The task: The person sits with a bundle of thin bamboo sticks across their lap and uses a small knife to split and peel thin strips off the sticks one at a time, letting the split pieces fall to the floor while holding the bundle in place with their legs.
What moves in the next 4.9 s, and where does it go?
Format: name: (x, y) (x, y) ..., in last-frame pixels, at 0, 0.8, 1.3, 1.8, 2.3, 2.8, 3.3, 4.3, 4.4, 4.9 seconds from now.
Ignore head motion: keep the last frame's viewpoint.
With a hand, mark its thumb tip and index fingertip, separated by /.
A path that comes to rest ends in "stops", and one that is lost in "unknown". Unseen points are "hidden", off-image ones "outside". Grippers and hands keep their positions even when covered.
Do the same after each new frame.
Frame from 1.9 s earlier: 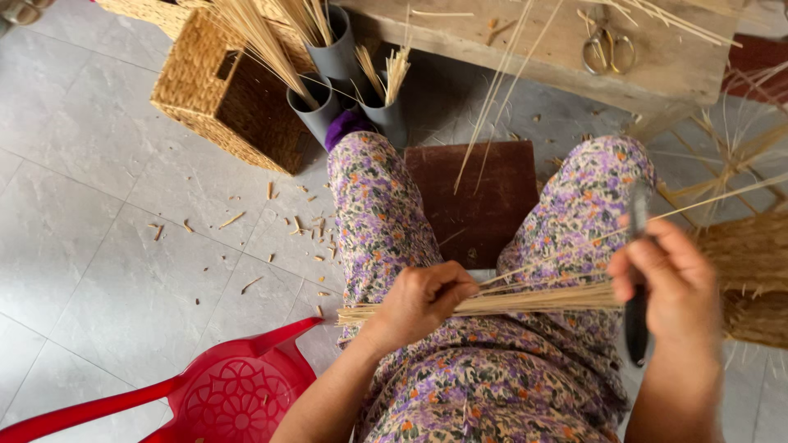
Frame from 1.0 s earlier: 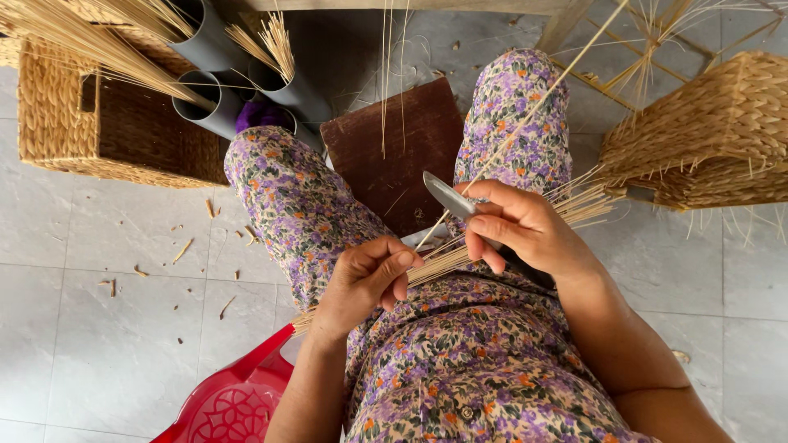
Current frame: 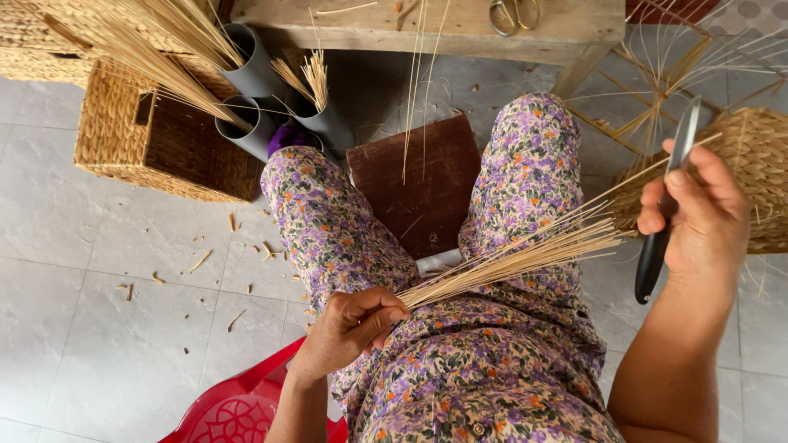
small knife with black handle: (667, 199) (483, 258) (632, 212) (491, 261) (502, 223) (509, 211) (516, 200) (537, 158) (532, 166) (528, 172)
thin bamboo strip: (566, 219) (554, 137) (537, 227) (551, 138) (500, 197) (502, 207) (503, 195) (491, 197) stops
left hand: (396, 311)/(404, 317) (421, 279)/(431, 286) (368, 323)/(376, 328) (402, 284)/(412, 286) (442, 259)/(448, 254) (436, 267)/(444, 262) (447, 257)/(453, 250) (436, 259)/(442, 252) stops
right hand: (675, 172)/(672, 158) (476, 259)/(455, 233) (637, 184)/(626, 163) (493, 260)/(472, 227) (507, 227)/(488, 206) (534, 187)/(521, 163) (512, 212)/(494, 189) (525, 189)/(511, 165) (522, 203)/(507, 177) (528, 193)/(510, 169)

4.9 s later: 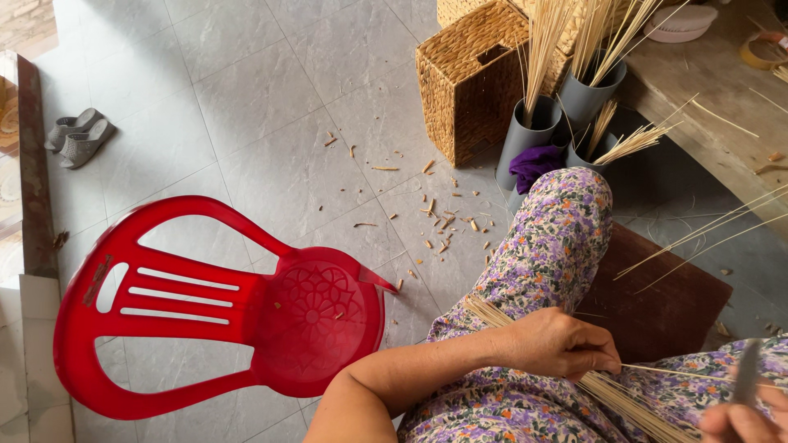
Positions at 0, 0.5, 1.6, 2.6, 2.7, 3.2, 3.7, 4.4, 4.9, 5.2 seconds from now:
small knife with black handle: (744, 394) (655, 410) (621, 390) (623, 391) (647, 399) (697, 413) (706, 420) (656, 403) (663, 402) (696, 414)
thin bamboo strip: (699, 375) (650, 370) (777, 379) outside (786, 386) (779, 387) outside outside outside (751, 380)
left hand: (612, 370)/(615, 370) (611, 365)/(617, 367) (586, 354)/(585, 355) (590, 348)/(595, 346) (587, 347)/(593, 346) (557, 331)/(563, 331) (570, 324)/(587, 277) (632, 361)/(645, 362) (618, 361)/(635, 361) (603, 350)/(615, 354)
right hand: (723, 409)/(723, 371) (657, 399)/(647, 364) (617, 386)/(612, 349) (618, 385)/(619, 344) (644, 390)/(647, 349) (701, 402)/(706, 364) (704, 411)/(713, 372) (654, 395)/(653, 353) (666, 395)/(663, 356) (695, 412)/(706, 369)

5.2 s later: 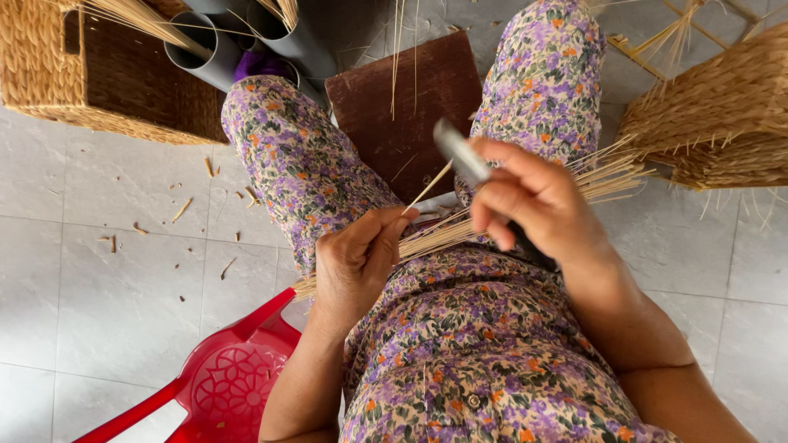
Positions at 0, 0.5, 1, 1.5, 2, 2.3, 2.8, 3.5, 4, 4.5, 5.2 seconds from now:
small knife with black handle: (490, 191) (484, 197) (533, 166) (548, 158) (529, 168) (473, 209) (500, 188) (524, 174) (630, 132) (481, 194) (484, 195)
thin bamboo strip: (492, 129) (517, 110) (527, 118) (495, 125) (488, 151) (435, 182) (438, 190) (440, 195) (399, 181) (419, 194) (425, 195)
left hand: (401, 219)/(411, 211) (397, 229)/(408, 218) (380, 239)/(390, 229) (369, 247)/(366, 221) (394, 232)/(388, 195) (415, 208)/(427, 198) (406, 219)/(418, 217) (407, 223)/(417, 219) (381, 211)/(394, 207) (411, 206)/(421, 200) (415, 209)/(425, 205)
right hand: (489, 190)/(467, 150) (480, 188)/(457, 162) (531, 158)/(518, 121) (550, 149)/(543, 111) (532, 161)/(525, 123) (467, 199)/(445, 168) (494, 178)/(477, 145) (521, 164)/(506, 130) (635, 110)/(637, 68) (475, 186)/(453, 154) (480, 188)/(460, 155)

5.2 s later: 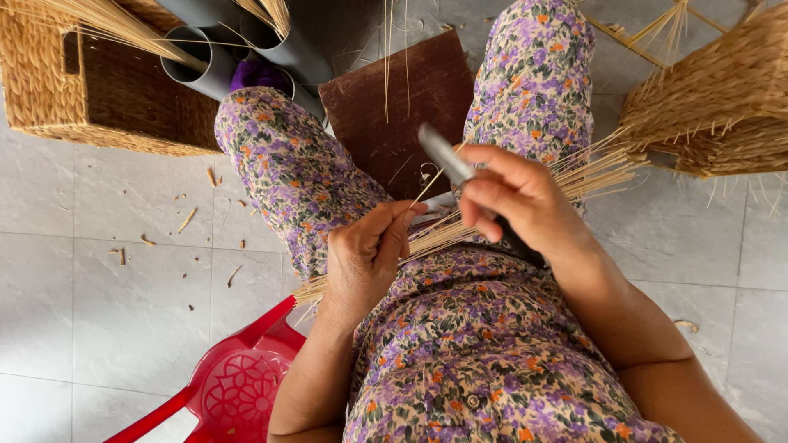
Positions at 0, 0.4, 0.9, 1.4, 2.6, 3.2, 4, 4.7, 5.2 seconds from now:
small knife with black handle: (478, 194) (461, 214) (469, 203) (594, 129) (587, 128) (540, 149) (627, 130) (670, 160) (673, 165)
thin bamboo strip: (419, 197) (429, 184) (423, 193) (409, 207) (320, 96) (390, 18) (410, 54) stops
left hand: (409, 211)/(419, 207) (409, 211)/(419, 205) (409, 212)/(417, 206) (395, 221)/(405, 217) (325, 118)/(338, 101) (390, 38)/(387, 30) (399, 168)/(408, 159) (450, 236)/(447, 228) (467, 241)/(462, 229)
right hand: (474, 187)/(453, 155) (456, 213)/(429, 178) (463, 195)/(440, 170) (598, 99)/(598, 65) (599, 100)/(593, 61) (542, 119)/(532, 90) (643, 107)/(628, 90) (713, 107)/(694, 101) (714, 118)/(700, 105)

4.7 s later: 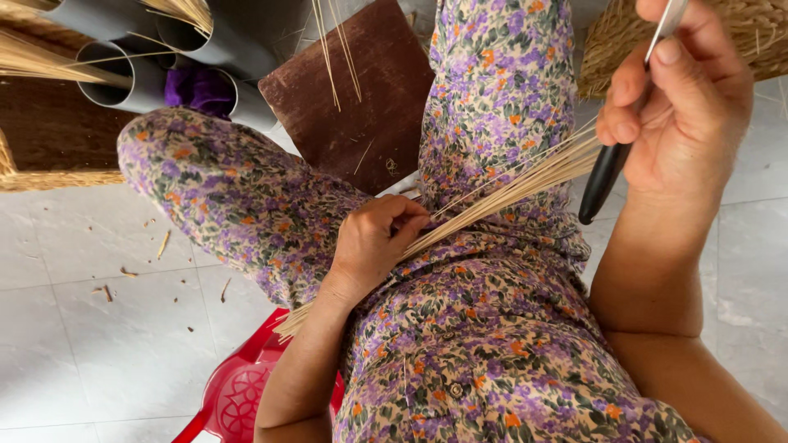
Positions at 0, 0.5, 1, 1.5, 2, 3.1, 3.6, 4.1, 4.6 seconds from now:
small knife with black handle: (634, 105) (637, 108) (646, 105) (443, 179) (605, 88) (463, 203) (449, 202) (484, 158) (544, 125)
thin bamboo strip: hidden (495, 189) (481, 169) (484, 109) (408, 183) (405, 189) (411, 187) (442, 149) (401, 144)
left hand: (424, 219)/(421, 211) (443, 222)/(436, 210) (417, 186)/(419, 180) (399, 192)/(402, 191) (363, 226)/(366, 227) (385, 220)/(398, 214) (389, 225)/(394, 215) (382, 232)/(388, 229) (353, 233)/(360, 228)
right hand: (671, 40)/(651, 35) (674, 51)/(658, 38) (679, 53)/(660, 41) (441, 180)/(418, 144) (601, 75)/(582, 41) (451, 199)/(413, 164) (438, 200)/(405, 170) (473, 147)/(454, 108) (531, 104)/(517, 58)

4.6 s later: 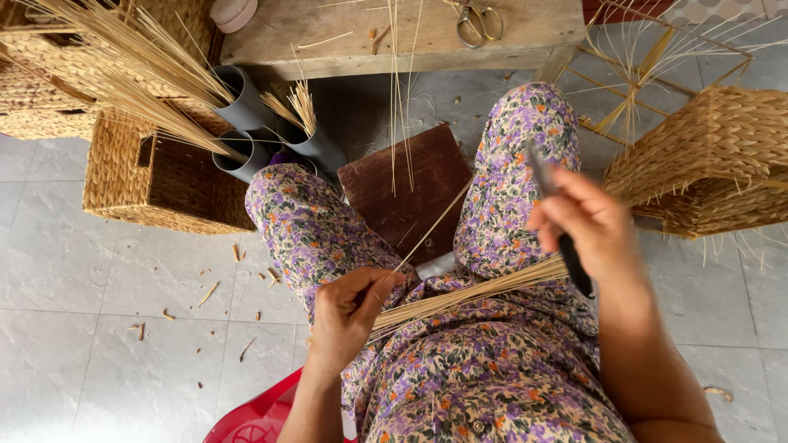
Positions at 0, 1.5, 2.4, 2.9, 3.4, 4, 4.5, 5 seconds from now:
small knife with black handle: (558, 218) (477, 253) (475, 261) (548, 217) (536, 226) (469, 261) (486, 249) (473, 255)
thin bamboo strip: (443, 215) (477, 225) (440, 254) (453, 242) (170, 278) (383, 238) (467, 207) (483, 185)
left hand: (393, 280)/(399, 278) (421, 277)/(427, 274) (418, 273)/(425, 270) (407, 281)/(412, 281) (128, 273)/(130, 259) (414, 230)/(418, 221) (409, 256)/(409, 239) (425, 246)/(427, 239)
right hand: (547, 201)/(537, 169) (466, 253)/(448, 236) (467, 260)/(447, 235) (543, 197)/(533, 176) (530, 208)/(513, 189) (460, 253)/(442, 213) (475, 234)/(456, 209) (457, 241)/(440, 217)

